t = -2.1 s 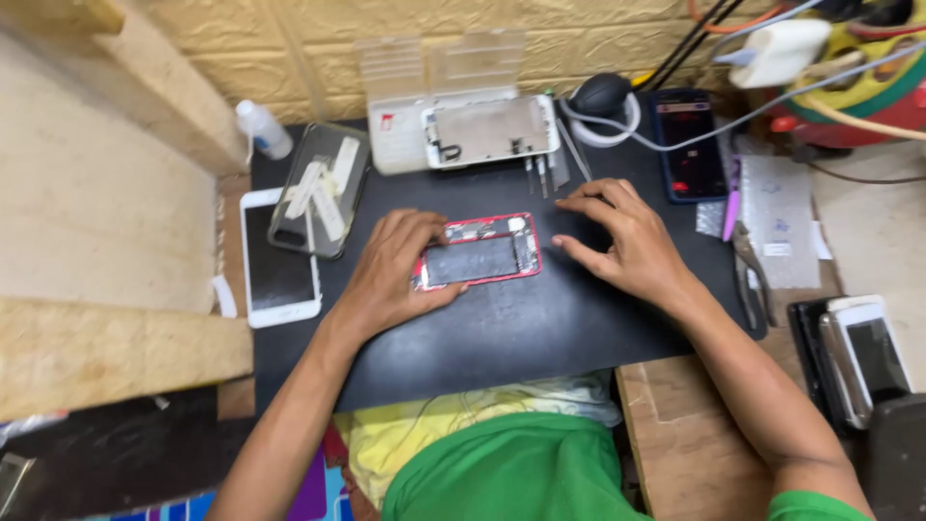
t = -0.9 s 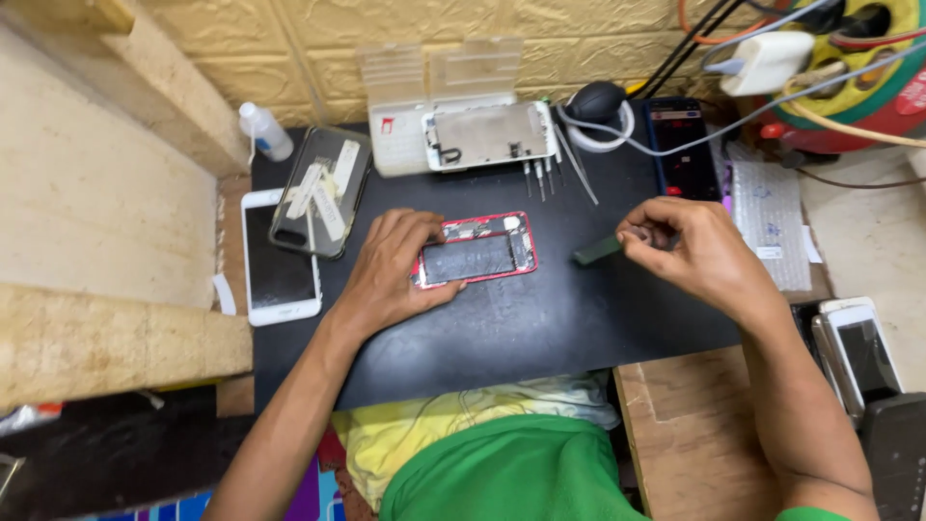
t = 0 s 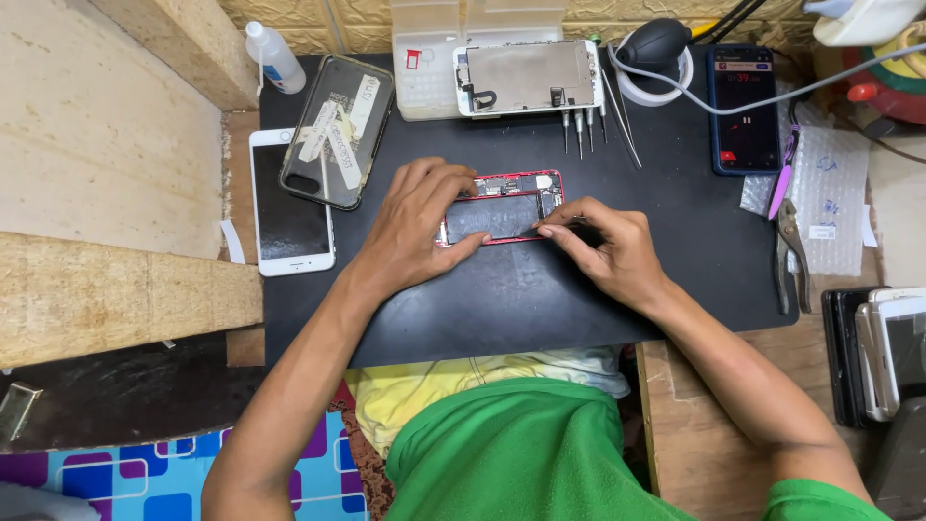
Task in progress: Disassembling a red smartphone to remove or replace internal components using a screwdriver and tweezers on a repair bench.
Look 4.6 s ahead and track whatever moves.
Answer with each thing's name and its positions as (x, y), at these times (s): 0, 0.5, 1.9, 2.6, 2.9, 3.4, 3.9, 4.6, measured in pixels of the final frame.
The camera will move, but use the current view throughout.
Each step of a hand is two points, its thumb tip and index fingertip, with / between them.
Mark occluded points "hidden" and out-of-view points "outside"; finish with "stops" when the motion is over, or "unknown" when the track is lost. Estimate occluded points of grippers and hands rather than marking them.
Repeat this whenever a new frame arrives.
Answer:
flat metal pry tool: (543, 229) (537, 233) (536, 248) (530, 243) (565, 191) (617, 115) (616, 136) (616, 136)
white phone screen assembly: (528, 78) (528, 78) (528, 78) (528, 78) (528, 78) (528, 78) (531, 79) (536, 61)
right hand: (543, 226)/(544, 224) (537, 232)/(540, 228) (535, 265)/(544, 265) (535, 253)/(545, 260) (598, 200)/(605, 202) (618, 133)/(624, 128) (557, 129)/(571, 45) (557, 109)/(579, 58)

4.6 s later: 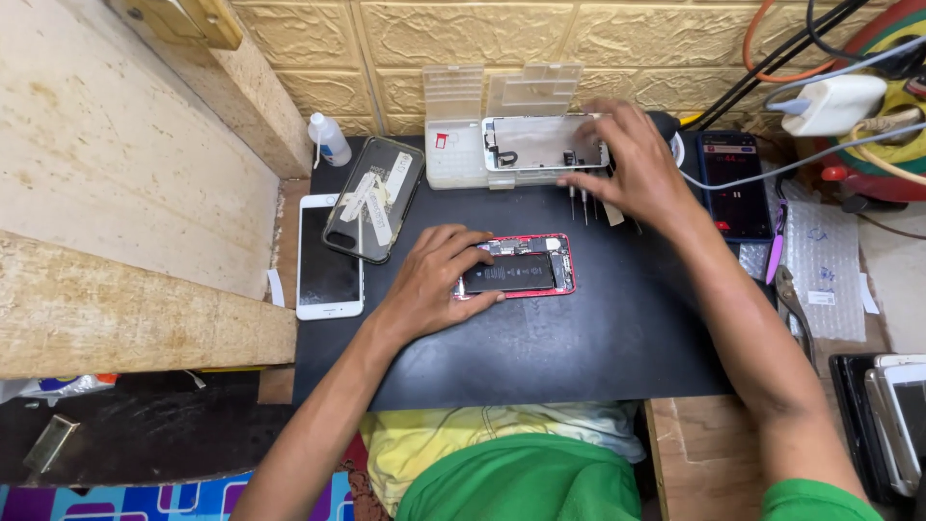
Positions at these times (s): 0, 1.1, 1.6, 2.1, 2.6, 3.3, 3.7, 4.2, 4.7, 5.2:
black phone battery: (508, 274) (576, 183) (552, 130) (541, 131) stops
metal tweezers: (628, 194) (628, 194) (628, 194) (628, 194) (628, 194) (628, 194) (628, 194) (628, 194) (628, 194) (668, 227)
left hand: (500, 297)/(488, 265) (497, 293)/(492, 236) (491, 287)/(491, 240) (495, 293)/(493, 243) (505, 301)/(491, 240) (507, 305)/(493, 240) (506, 308)/(492, 242) (501, 306)/(485, 241) (494, 301)/(492, 245) (496, 304)/(489, 251)
right hand: (563, 182)/(580, 142) (621, 195)/(618, 184) (591, 137)/(585, 130) (580, 143)/(574, 135) (579, 143)/(570, 128) (584, 143)/(577, 127) (583, 145)/(574, 129) (587, 149)/(576, 130) (656, 213)/(655, 198) (680, 256)/(677, 244)

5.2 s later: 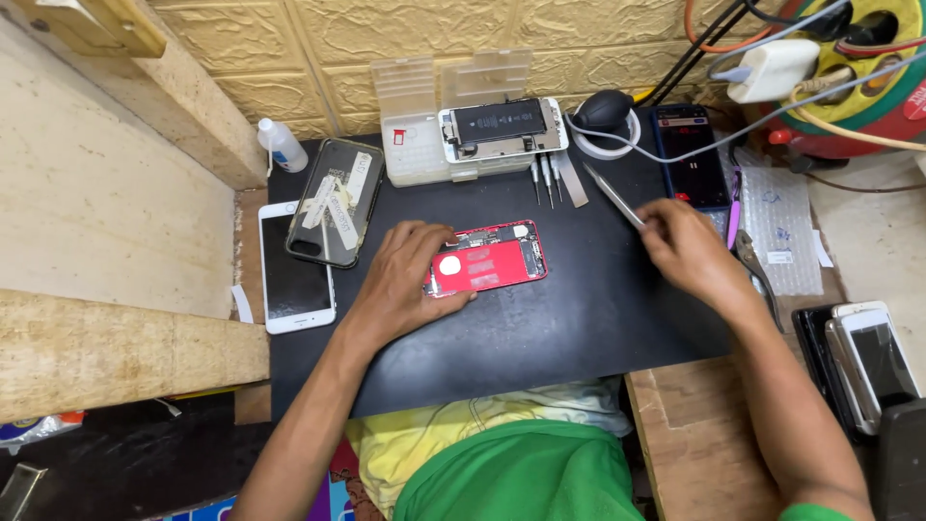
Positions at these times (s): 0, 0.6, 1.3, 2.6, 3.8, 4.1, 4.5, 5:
metal tweezers: (618, 200) (559, 225) (519, 257) stops
left hand: (468, 295)/(455, 243) (492, 306)/(461, 245) (518, 318)/(472, 253) stops
right hand: (643, 230)/(639, 218) (561, 243)/(559, 239) (519, 266)/(518, 257) stops

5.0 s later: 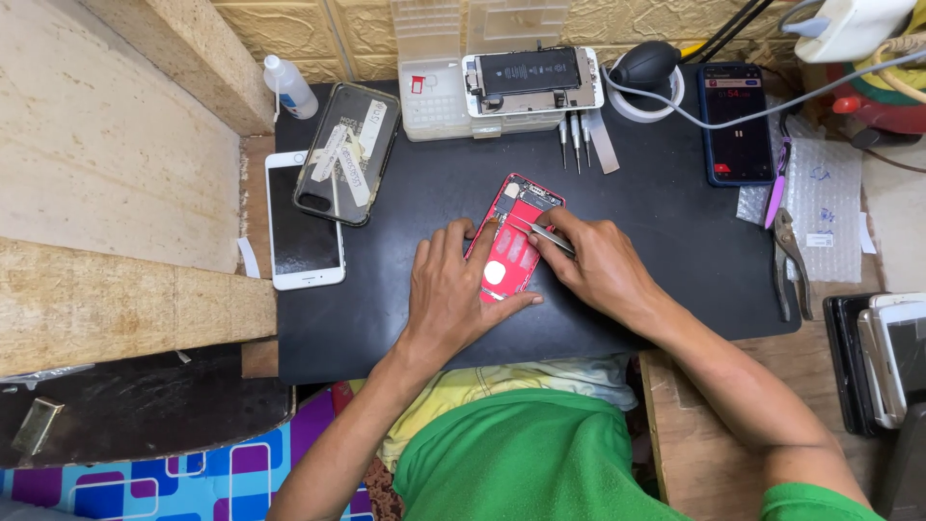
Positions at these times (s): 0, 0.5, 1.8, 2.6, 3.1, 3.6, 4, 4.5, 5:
metal tweezers: (547, 233) (547, 234) (549, 231) (550, 231) (649, 153) (623, 134) hidden hidden hidden
white phone screen assembly: (532, 81) (532, 81) (532, 81) (532, 81) (532, 81) (532, 81) (532, 81) (516, 84) (511, 86)
left hand: (535, 301)/(494, 224) (535, 301)/(495, 225) (537, 306)/(496, 223) (535, 297)/(493, 216) (512, 303)/(501, 227) (484, 298)/(499, 231) stops
right hand: (541, 243)/(540, 233) (540, 243)/(539, 232) (541, 240)/(540, 230) (541, 239)/(539, 231) (657, 163)/(650, 151) (619, 143)/(629, 129) (600, 105)/(601, 82) (579, 110)/(583, 94) (590, 125)/(598, 116)

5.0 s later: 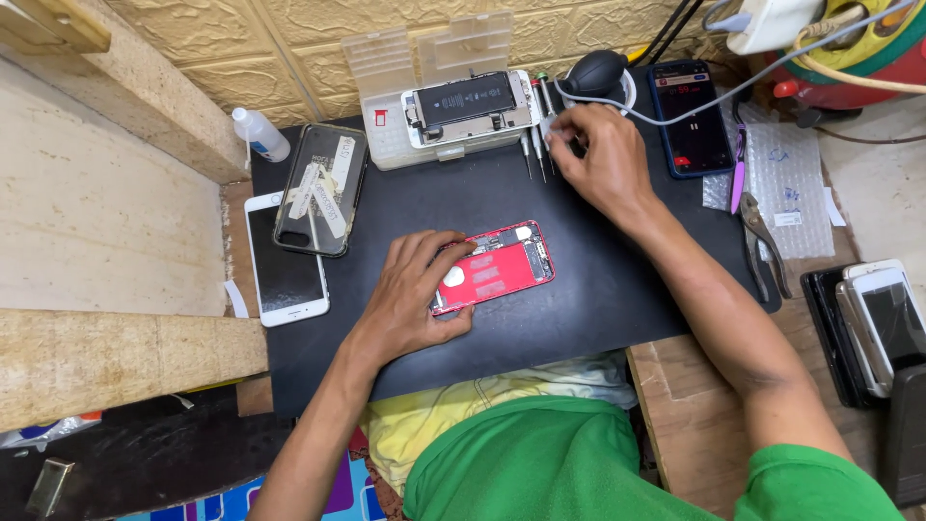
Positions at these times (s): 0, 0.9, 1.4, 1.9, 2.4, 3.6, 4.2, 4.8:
right hand: (548, 138)/(555, 128) (555, 153)/(558, 143) (544, 153)/(556, 147) (536, 148)/(554, 147) (556, 166)/(568, 171) (544, 159)/(551, 164) (522, 157)/(541, 151) (523, 159)/(535, 154)

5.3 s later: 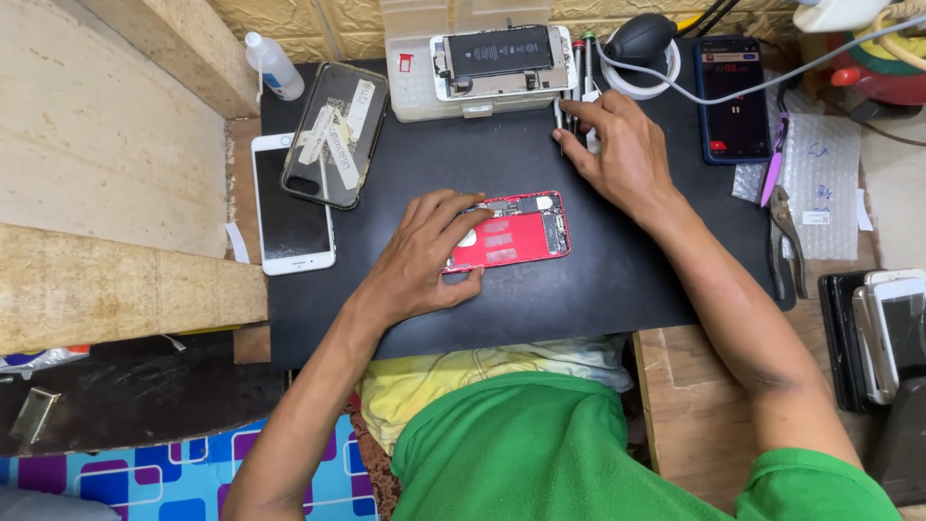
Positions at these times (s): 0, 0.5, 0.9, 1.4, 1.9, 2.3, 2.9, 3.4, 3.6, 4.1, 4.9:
green-capped screwdriver: (589, 75) (589, 75) (589, 75) (587, 64) (586, 60) (588, 63) (596, 54) (674, 22) (629, 74) (530, 167) (512, 171)
left hand: (480, 266)/(488, 213) (483, 268)/(483, 201) (485, 266)/(483, 204) (481, 266)/(484, 206) (478, 267)/(482, 208) (475, 267)/(481, 209) (477, 268)/(483, 210) (486, 263)/(486, 208) (486, 260)/(486, 206) (476, 258)/(472, 193) (475, 260)/(472, 192)
right hand: (558, 134)/(562, 103) (563, 135)/(568, 105) (613, 103)/(610, 93) (589, 76)/(603, 84) (588, 72)/(596, 75) (589, 81)/(598, 81) (598, 72)/(600, 73) (683, 13)/(693, 20) (617, 81)/(647, 78) (528, 177)/(554, 129) (511, 182)/(529, 138)

